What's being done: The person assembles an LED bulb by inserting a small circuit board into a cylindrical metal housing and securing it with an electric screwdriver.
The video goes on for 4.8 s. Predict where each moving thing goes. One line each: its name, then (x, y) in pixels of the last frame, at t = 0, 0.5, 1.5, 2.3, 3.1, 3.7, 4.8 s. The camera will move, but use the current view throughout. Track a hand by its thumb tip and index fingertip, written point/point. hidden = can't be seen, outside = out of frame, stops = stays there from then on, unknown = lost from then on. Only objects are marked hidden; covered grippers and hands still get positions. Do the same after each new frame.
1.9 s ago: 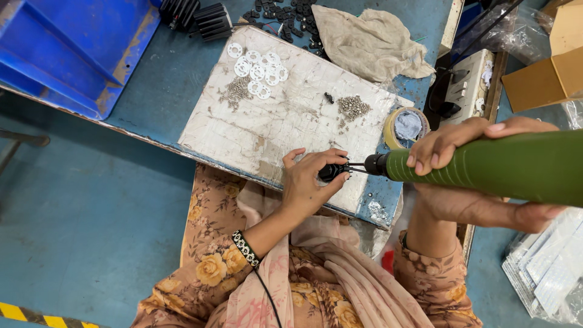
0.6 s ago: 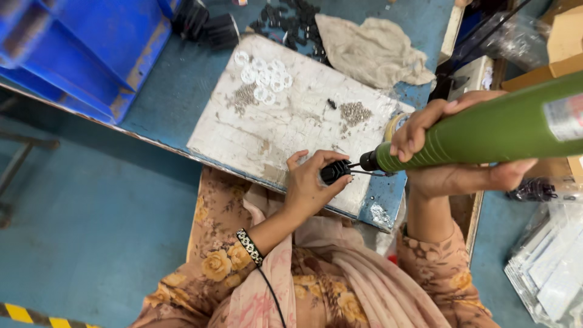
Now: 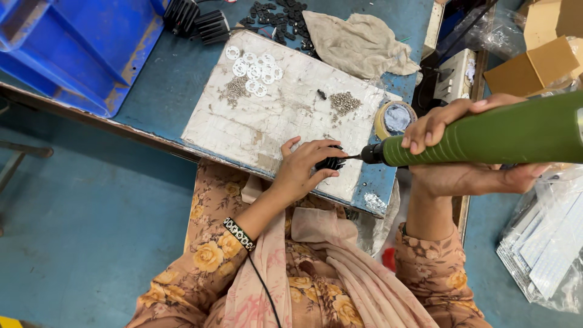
green electric screwdriver: (478, 137) (429, 89) (485, 125) (429, 43) (572, 174) outside outside
black finned LED housing: (331, 160) (326, 159) (329, 160) (329, 152) (331, 162) (304, 133) (437, 205)
left hand: (336, 173)/(341, 155) (337, 171)/(336, 147) (340, 174)/(339, 145) (341, 169)/(332, 134) (338, 179)/(333, 145) (282, 119)/(320, 131) (320, 161)/(318, 131)
right hand: (545, 178)/(474, 116) (523, 153)/(446, 102) (560, 158)/(477, 99) (512, 133)/(445, 81) outside/(541, 80) (513, 174)/(513, 133) (414, 209)/(456, 202)

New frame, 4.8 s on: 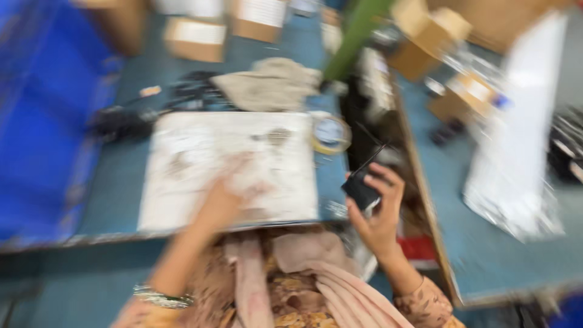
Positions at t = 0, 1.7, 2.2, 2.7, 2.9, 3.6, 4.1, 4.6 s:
black finned LED housing: (135, 127) (156, 120) (243, 185) (254, 180) (258, 186) (254, 188) (262, 211) (269, 219)
black finned LED housing: (108, 125) (152, 112) (218, 199) (188, 197) (109, 158) (83, 143) stops
left hand: (259, 193)/(248, 167) (148, 123)/(144, 108) (228, 197)/(225, 185) (202, 187)/(189, 153) (133, 156)/(116, 120) (200, 190)/(195, 170) (248, 225)/(251, 211) (260, 231)/(259, 222)
right hand: (349, 200)/(372, 180) outside (266, 220)/(274, 173) (249, 197)/(255, 165) (254, 201)/(255, 170) (247, 207)/(249, 170) (254, 239)/(254, 195) (254, 242)/(270, 202)

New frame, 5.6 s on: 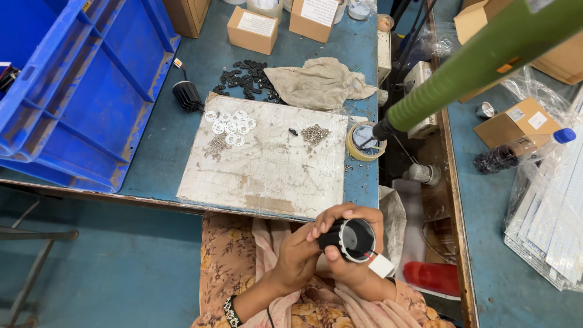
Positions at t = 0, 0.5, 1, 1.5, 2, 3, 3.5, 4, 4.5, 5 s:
black finned LED housing: (349, 239) (358, 243) (354, 238) (336, 211) (338, 264) (343, 225) (359, 239) (309, 195) (312, 217) (306, 204)
left hand: (320, 244)/(325, 245) (327, 256)/(334, 260) (331, 256)/(334, 255) (323, 228)/(303, 206) (343, 247)/(362, 248) (325, 243)/(327, 240) (337, 254)/(326, 246) (304, 209)/(312, 185) (306, 235)/(315, 215) (304, 216)/(312, 205)
right hand: (329, 248)/(350, 214) (358, 252)/(350, 216) (356, 237)/(340, 208) (314, 219)/(333, 185) (338, 273)/(316, 232) (328, 253)/(331, 200) (329, 249)/(342, 214) (293, 207)/(296, 170) (289, 232)/(293, 189) (291, 207)/(297, 173)

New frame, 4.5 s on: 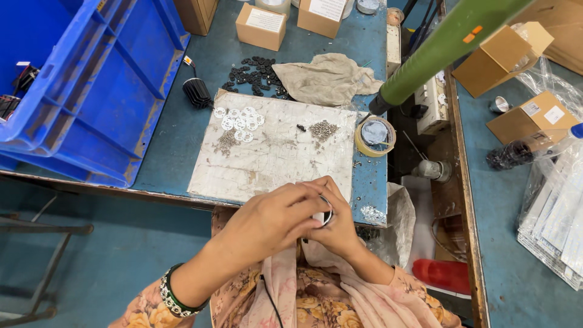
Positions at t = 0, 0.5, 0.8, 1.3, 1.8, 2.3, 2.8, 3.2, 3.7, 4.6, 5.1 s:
black finned LED housing: (320, 212) (314, 199) (316, 192) (311, 193) (314, 195) (307, 190) (304, 190) (305, 193) (306, 195) (298, 202) (303, 201)
left hand: (314, 230)/(323, 210) (312, 211)/(320, 201) (309, 207)/(316, 192) (309, 190)/(322, 176) (308, 198)/(317, 191) (304, 185)/(310, 178) (304, 182)/(303, 173) (307, 180)/(305, 171) (306, 192)/(302, 184) (295, 188)/(296, 186) (297, 191)/(298, 187)
right hand: (297, 227)/(301, 185) (299, 202)/(304, 169) (295, 200)/(306, 168) (292, 201)/(307, 175) (295, 201)/(305, 173) (289, 201)/(305, 168) (302, 196)/(313, 172) (311, 191)/(312, 187) (314, 190)/(314, 186) (308, 194)/(307, 189) (314, 193)/(314, 190)

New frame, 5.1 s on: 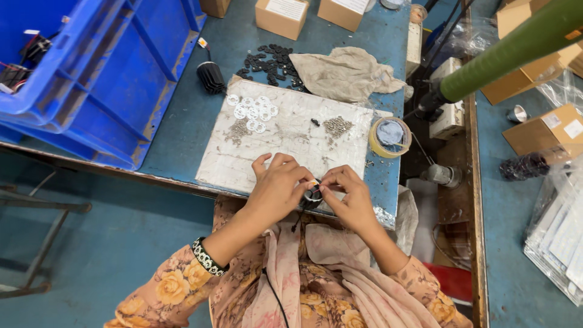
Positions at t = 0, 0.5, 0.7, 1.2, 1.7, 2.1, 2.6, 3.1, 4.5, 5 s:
left hand: (307, 186)/(308, 182) (313, 185)/(314, 179) (314, 185)/(315, 178) (309, 182)/(307, 178) (308, 186)/(305, 184) (306, 188)/(305, 182) (306, 186)/(304, 183) (275, 161)/(277, 154) (308, 180)/(306, 174) (304, 182)/(307, 175)
right hand: (323, 189)/(323, 186) (321, 193)/(326, 177) (308, 207)/(320, 178) (317, 188)/(324, 173) (321, 184)/(320, 180) stops

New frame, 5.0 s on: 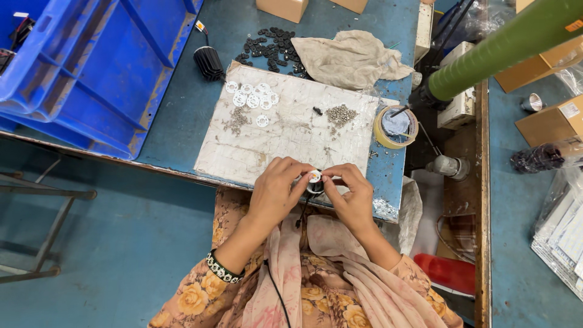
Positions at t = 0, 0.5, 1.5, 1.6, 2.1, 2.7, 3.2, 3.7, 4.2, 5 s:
left hand: (308, 176)/(310, 169) (308, 177)/(311, 172) (311, 173)/(314, 165) (311, 173)/(314, 163) (313, 172)/(313, 164) (312, 177)/(311, 165) (314, 182)/(310, 176) (314, 183)/(312, 178) (314, 182)/(313, 177) (311, 186)/(309, 181)
right hand: (324, 178)/(324, 172) (324, 179)/(322, 176) (325, 175)/(323, 171) (326, 175)/(323, 171) (326, 175)/(322, 172) (325, 178)/(323, 173) (325, 178)/(323, 175) (324, 183)/(324, 181) (325, 182)/(323, 180) (413, 142)/(419, 132)

